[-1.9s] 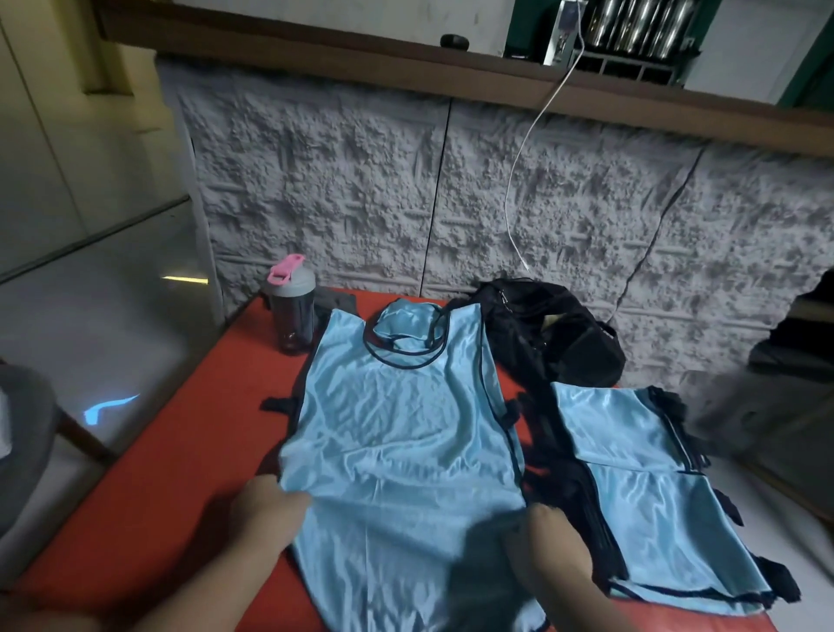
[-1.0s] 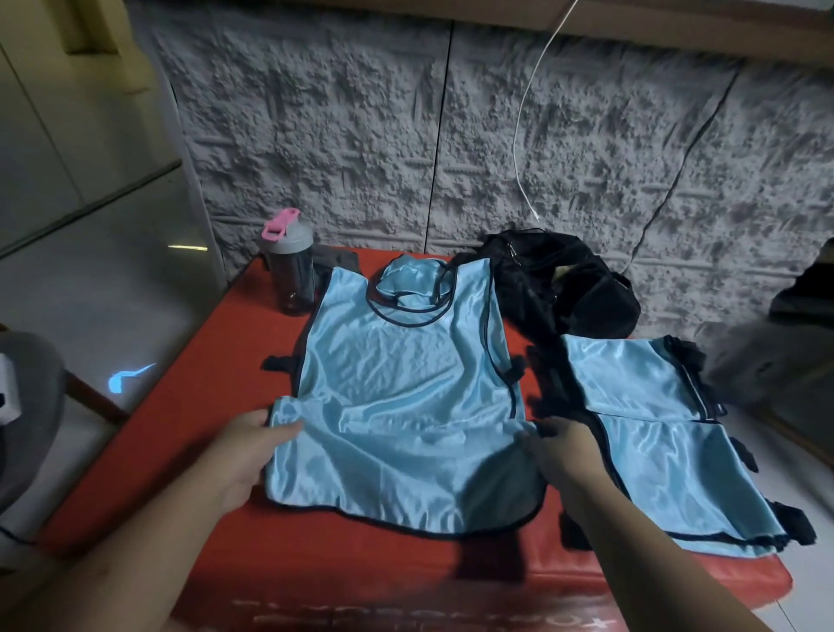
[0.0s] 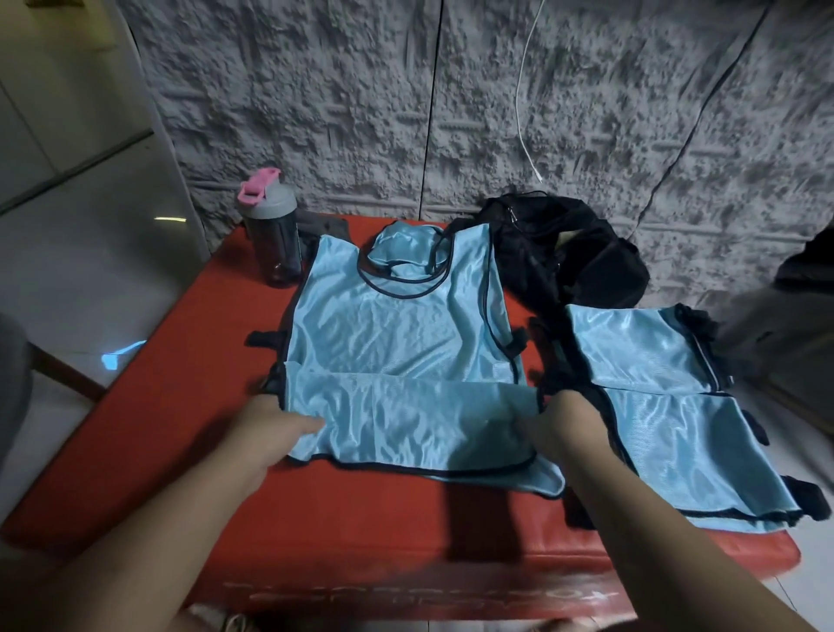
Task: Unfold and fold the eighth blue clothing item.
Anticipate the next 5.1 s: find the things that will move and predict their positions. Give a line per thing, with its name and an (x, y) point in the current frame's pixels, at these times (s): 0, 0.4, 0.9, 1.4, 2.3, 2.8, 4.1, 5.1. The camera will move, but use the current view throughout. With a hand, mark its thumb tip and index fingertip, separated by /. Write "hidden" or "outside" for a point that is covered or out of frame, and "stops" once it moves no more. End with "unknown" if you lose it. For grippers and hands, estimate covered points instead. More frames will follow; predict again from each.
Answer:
light blue satin vest with black trim: (407, 365) (404, 371) (391, 375) (393, 370) (392, 370) (392, 362) (395, 358) (423, 286)
left hand: (323, 423)/(319, 410) (336, 413)/(329, 412) (280, 414)/(270, 411) (251, 431)/(249, 432) (240, 418)/(238, 418) (218, 421)/(260, 404) (192, 406)/(193, 415) outside
right hand: (526, 425)/(539, 427) (531, 432)/(550, 446) (514, 437)/(526, 455) (531, 431)/(540, 437) (529, 436)/(535, 429) (527, 422)/(523, 414) (589, 406)/(589, 403) outside

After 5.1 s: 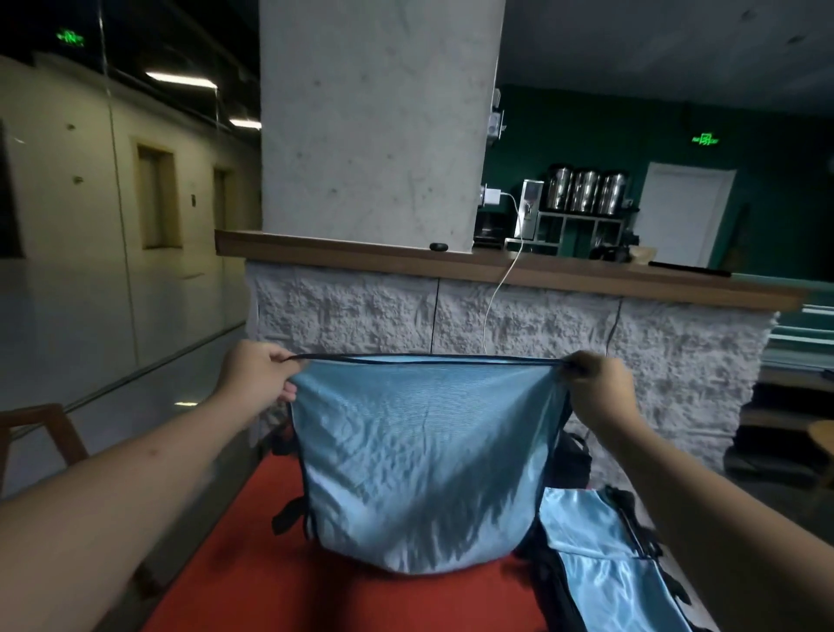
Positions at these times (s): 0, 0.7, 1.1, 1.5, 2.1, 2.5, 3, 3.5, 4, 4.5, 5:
light blue satin vest with black trim: (424, 463) (431, 366) (429, 332) (431, 328) (417, 567) (417, 596) (404, 557) (402, 562) (405, 562) (408, 565) (399, 566)
left hand: (303, 362)/(297, 370) (329, 281)/(322, 277) (334, 245)/(333, 244) (323, 264)/(324, 262) (286, 554)/(280, 545) (305, 527)/(299, 536) (331, 497)/(328, 502) (343, 496)/(333, 505) (337, 495)/(334, 496) (338, 498)/(340, 486) (381, 522)/(367, 504)
right hand: (560, 376)/(555, 374) (539, 284)/(542, 283) (535, 253)/(536, 251) (554, 276)/(552, 274) (567, 553)/(593, 556) (536, 543)/(541, 552) (489, 501)/(493, 514) (474, 510)/(475, 515) (483, 500)/(485, 502) (497, 508)/(496, 505) (440, 520)/(455, 503)

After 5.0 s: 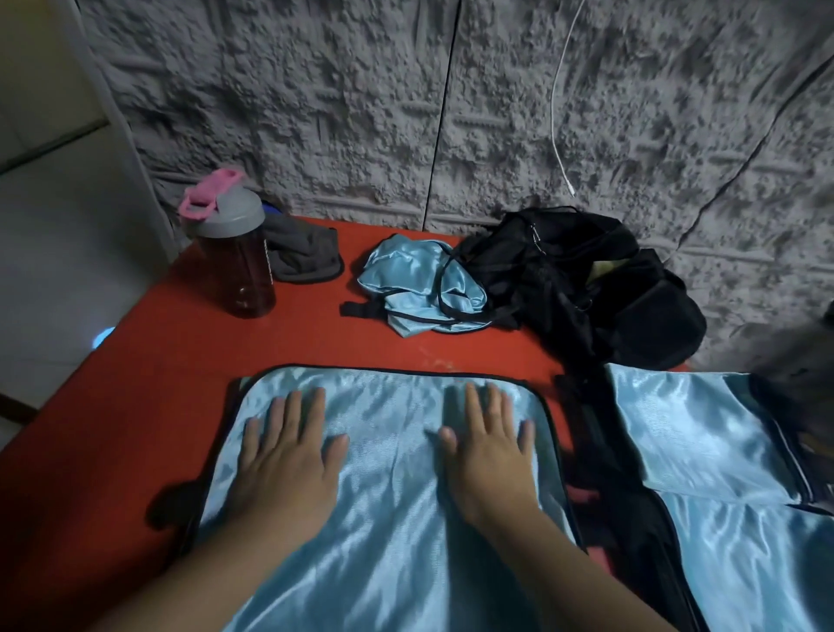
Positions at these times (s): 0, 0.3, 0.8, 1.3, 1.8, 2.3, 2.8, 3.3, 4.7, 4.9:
left hand: (336, 431)/(316, 387) (308, 429)/(297, 382) (288, 411)/(285, 367) (277, 501)/(266, 444) (175, 527)/(162, 455) (290, 420)/(290, 368) (269, 400)/(252, 362) (260, 399)/(253, 354) (151, 569)/(111, 497) (113, 588)/(102, 559)
right hand: (446, 428)/(471, 385) (472, 424)/(496, 388) (456, 421)/(483, 385) (366, 548)/(395, 479) (447, 565)/(499, 489) (437, 431)/(460, 378) (447, 409)/(475, 375) (430, 408)/(451, 366) (442, 562)/(466, 488) (399, 517)/(410, 470)

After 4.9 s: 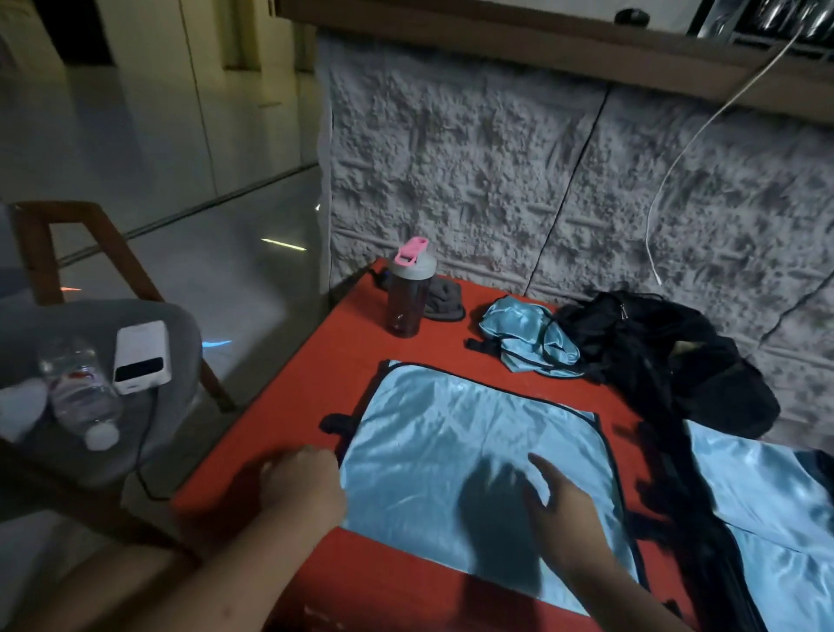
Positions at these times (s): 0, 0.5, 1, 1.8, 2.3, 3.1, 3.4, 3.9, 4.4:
light blue satin vest with black trim: (476, 476) (469, 447) (463, 448) (535, 473) (544, 502) (557, 503) (557, 503) (560, 499) (519, 482)
left hand: (338, 481)/(327, 465) (333, 468)/(330, 450) (349, 467)/(346, 461) (544, 484)/(538, 470) (631, 533)/(635, 530) (540, 494)/(524, 440) (539, 483)/(530, 434) (553, 495)/(535, 447) (506, 477)/(497, 432)
right hand: (524, 483)/(529, 458) (356, 380)/(378, 380) (386, 380)/(383, 374) (547, 399)/(536, 398) (606, 443)/(596, 442) (580, 453)/(596, 431) (596, 439)/(610, 408) (609, 539)/(631, 501) (557, 516)/(579, 481)

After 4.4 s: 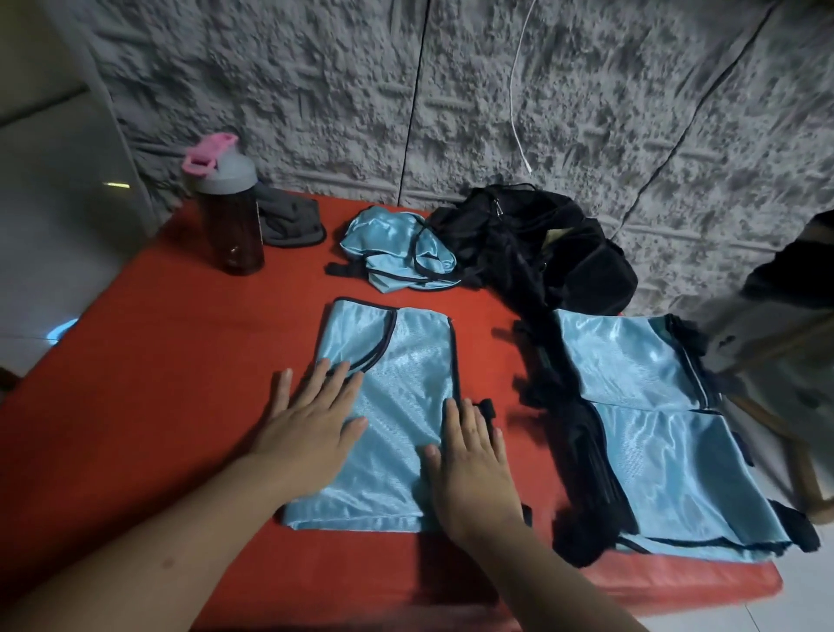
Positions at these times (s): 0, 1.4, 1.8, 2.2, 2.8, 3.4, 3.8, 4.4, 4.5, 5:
left hand: (366, 416)/(360, 364) (377, 468)/(371, 466) (384, 476)/(390, 431) (333, 427)/(335, 375) (378, 402)/(380, 357) (374, 420)/(366, 389) (337, 379)/(322, 344) (385, 396)/(372, 356) (392, 371)/(375, 337) (342, 329)/(338, 298)
right hand: (431, 440)/(454, 396) (451, 457)/(438, 459) (409, 447)/(429, 397) (412, 448)/(433, 398) (398, 377)/(419, 339) (402, 348)/(425, 315) (403, 345)/(421, 319) (390, 379)/(411, 341) stops

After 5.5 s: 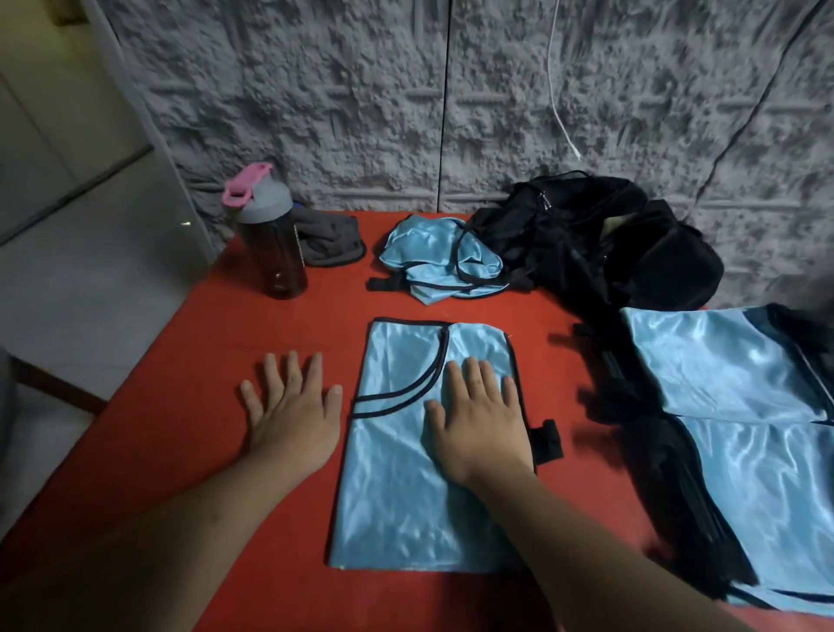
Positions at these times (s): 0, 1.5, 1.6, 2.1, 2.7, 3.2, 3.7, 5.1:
light blue satin vest with black trim: (433, 440) (440, 425) (438, 427) (447, 466) (442, 423) stops
left hand: (330, 381)/(311, 349) (363, 498)/(394, 485) (359, 495)/(381, 493) (371, 518)/(362, 495) (382, 387)/(382, 379) (358, 426)/(388, 367) (436, 407)/(436, 384) (421, 394)/(410, 348)
right hand: (435, 397)/(456, 359) (527, 517)/(506, 491) (543, 509)/(504, 484) (576, 522)/(563, 501) (504, 386)/(505, 353) (504, 373)/(511, 354) (448, 409)/(449, 368) (455, 397)/(456, 347)

